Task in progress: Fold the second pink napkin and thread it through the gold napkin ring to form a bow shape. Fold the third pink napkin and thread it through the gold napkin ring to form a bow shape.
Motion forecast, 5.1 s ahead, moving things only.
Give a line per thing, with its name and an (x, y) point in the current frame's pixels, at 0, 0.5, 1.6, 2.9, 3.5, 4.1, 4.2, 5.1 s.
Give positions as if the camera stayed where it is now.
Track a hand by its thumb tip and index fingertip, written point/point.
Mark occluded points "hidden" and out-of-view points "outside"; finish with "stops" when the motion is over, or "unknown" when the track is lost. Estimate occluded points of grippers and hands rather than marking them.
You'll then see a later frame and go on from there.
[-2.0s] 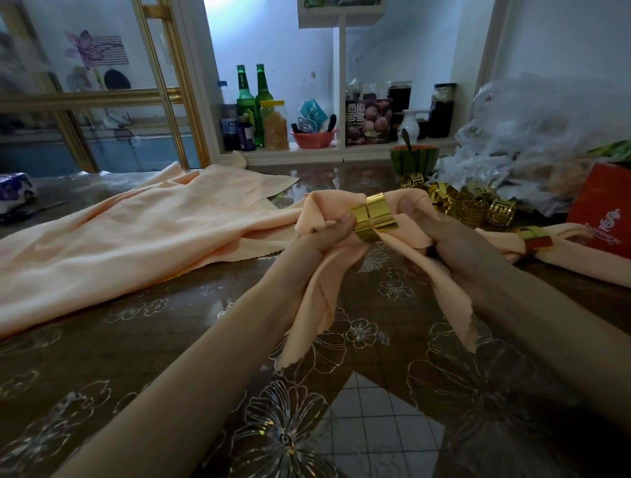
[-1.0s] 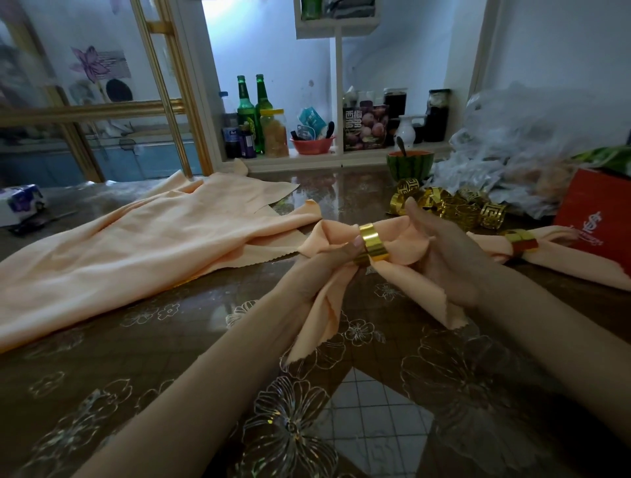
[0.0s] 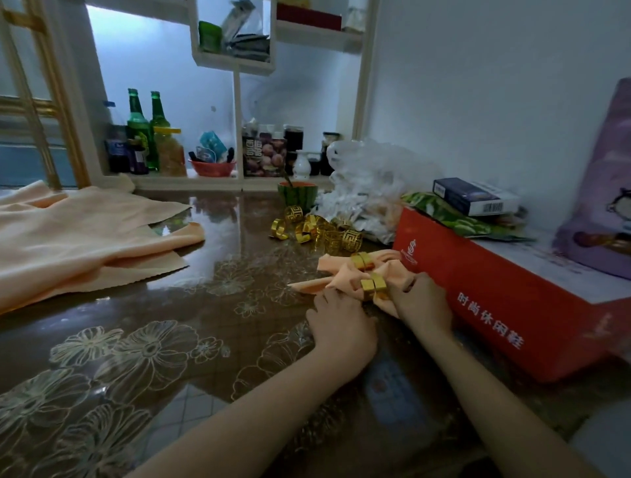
pink triangular cloth napkin: (69, 246) (69, 246) outside outside outside outside outside outside
left hand: (369, 312)/(343, 293) (381, 320)/(346, 308) outside outside outside outside outside outside
right hand: (387, 274)/(407, 280) (399, 287)/(403, 284) (60, 278)/(45, 275) (19, 353)/(34, 351) (131, 354)/(152, 320) (161, 410)/(140, 396) (154, 434)/(141, 411) (172, 345)/(170, 337)

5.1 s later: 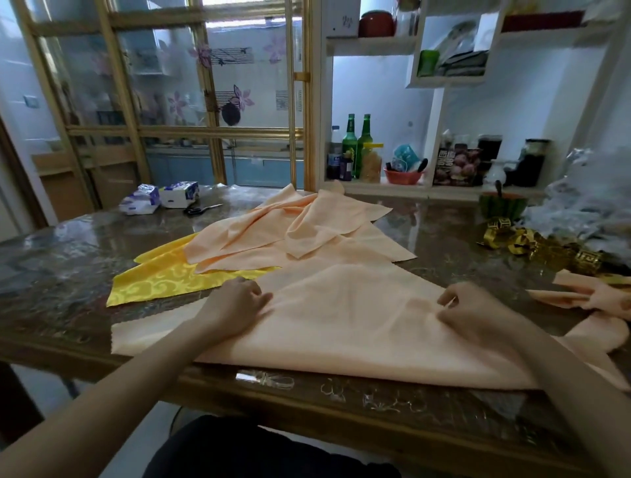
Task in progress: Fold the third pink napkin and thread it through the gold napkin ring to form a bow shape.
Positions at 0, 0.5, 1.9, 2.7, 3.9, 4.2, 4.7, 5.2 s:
pink triangular cloth napkin: (345, 320) (350, 307) (355, 327) (340, 326) (350, 328) (353, 331) (363, 330) (349, 321)
left hand: (270, 292)/(259, 296) (342, 345)/(341, 306) (327, 326)/(318, 296) (302, 284)/(293, 266) (336, 255)/(341, 251) (343, 257)/(339, 250) (355, 292)/(350, 275) (355, 324)/(344, 294)
right hand: (439, 313)/(434, 307) (436, 276)/(435, 280) (391, 338)/(393, 310) (387, 274)/(400, 279) (401, 271)/(408, 282) (408, 281)/(409, 286) (411, 275)/(408, 267) (357, 328)/(348, 301)

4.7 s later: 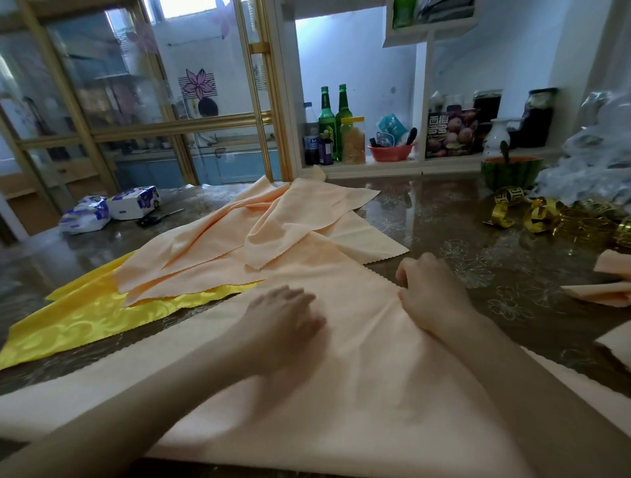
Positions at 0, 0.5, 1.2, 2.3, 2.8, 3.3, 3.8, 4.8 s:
pink triangular cloth napkin: (340, 365) (312, 364) (308, 367) (325, 381) (300, 363) (271, 366) (311, 353) (319, 344)
left hand: (323, 316)/(319, 289) (320, 370)/(308, 320) (332, 414)/(314, 340) (326, 390)/(324, 331) (88, 410)/(80, 364) (72, 343)/(73, 315) (286, 273)/(295, 253) (303, 273)/(295, 262)
right hand: (400, 280)/(396, 268) (319, 380)/(310, 334) (324, 418)/(323, 360) (363, 387)/(345, 332) (249, 417)/(262, 356) (282, 330)/(292, 297) (336, 286)/(360, 274) (364, 283)/(360, 276)

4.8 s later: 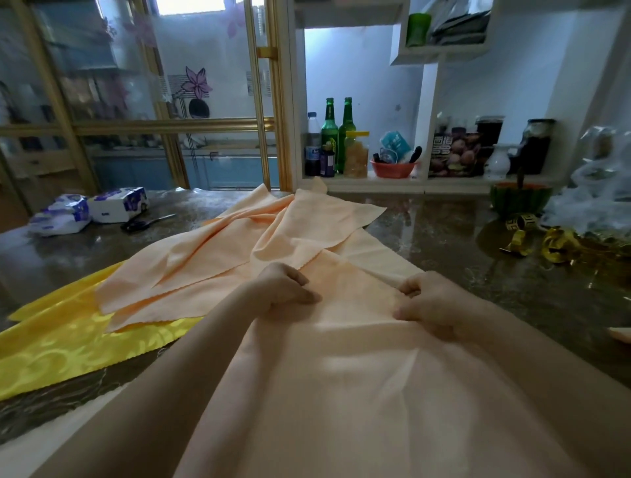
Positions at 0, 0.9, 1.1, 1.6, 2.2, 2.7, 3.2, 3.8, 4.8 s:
pink triangular cloth napkin: (340, 379) (343, 384) (342, 388) (343, 404) (338, 405) (340, 406) (346, 409) (350, 415) (357, 420)
left hand: (322, 296)/(311, 283) (306, 282)/(316, 277) (306, 282)/(322, 279) (327, 287)/(326, 289) (334, 286)/(332, 284) (339, 283)/(330, 290) (336, 300)/(336, 296) (334, 294)/(334, 296) (339, 308)/(341, 305)
right hand: (393, 312)/(388, 303) (390, 291)/(377, 284) (389, 291)/(380, 285) (381, 295)/(372, 296) (355, 300)/(357, 287) (360, 303)/(355, 299) (354, 309)/(358, 305) (360, 302)/(362, 297) (359, 317)/(365, 309)

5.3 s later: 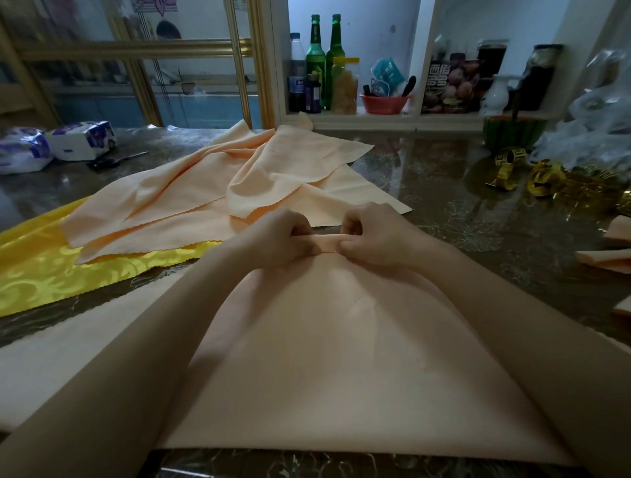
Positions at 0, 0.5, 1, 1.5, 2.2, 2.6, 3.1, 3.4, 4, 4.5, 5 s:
pink triangular cloth napkin: (330, 341) (330, 343) (329, 347) (328, 343) (329, 342) (328, 346) (326, 346) (327, 348) stops
left hand: (318, 244)/(311, 240) (319, 237)/(309, 239) (317, 257)/(315, 255) (312, 257)/(313, 243) (311, 247)/(318, 242) (321, 255)/(317, 251) (318, 256)/(313, 257) (316, 261)/(320, 254) (330, 252)/(315, 258) (313, 266)/(321, 270) (317, 271)/(323, 263)
right hand: (338, 243)/(343, 241) (337, 249)/(341, 242) (333, 257)/(343, 252) (331, 253)/(340, 246) (336, 249)/(338, 247) (342, 260)/(339, 254) (332, 265)/(334, 266) (336, 267)/(330, 256) (333, 272)/(335, 260) (330, 272)/(330, 274) (348, 268)/(339, 266)

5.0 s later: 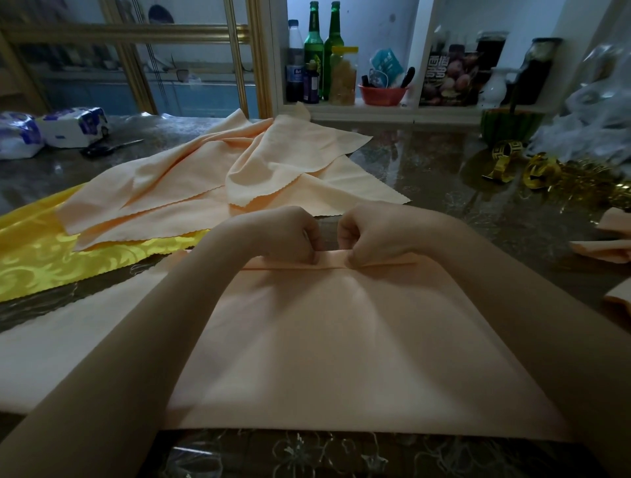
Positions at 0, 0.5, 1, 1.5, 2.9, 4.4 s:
pink triangular cloth napkin: (328, 338) (327, 344) (328, 346) (335, 344) (348, 301) (339, 309)
left hand: (318, 260)/(324, 251) (322, 273)/(329, 263) (316, 276)/(321, 268) (312, 282)/(308, 274) (334, 248)/(327, 247) (337, 272)/(334, 271)
right hand: (348, 257)/(339, 254) (335, 269)/(346, 270) (336, 281)/(343, 269) (355, 283)/(357, 271) (365, 252)/(366, 255) (364, 278)/(359, 264)

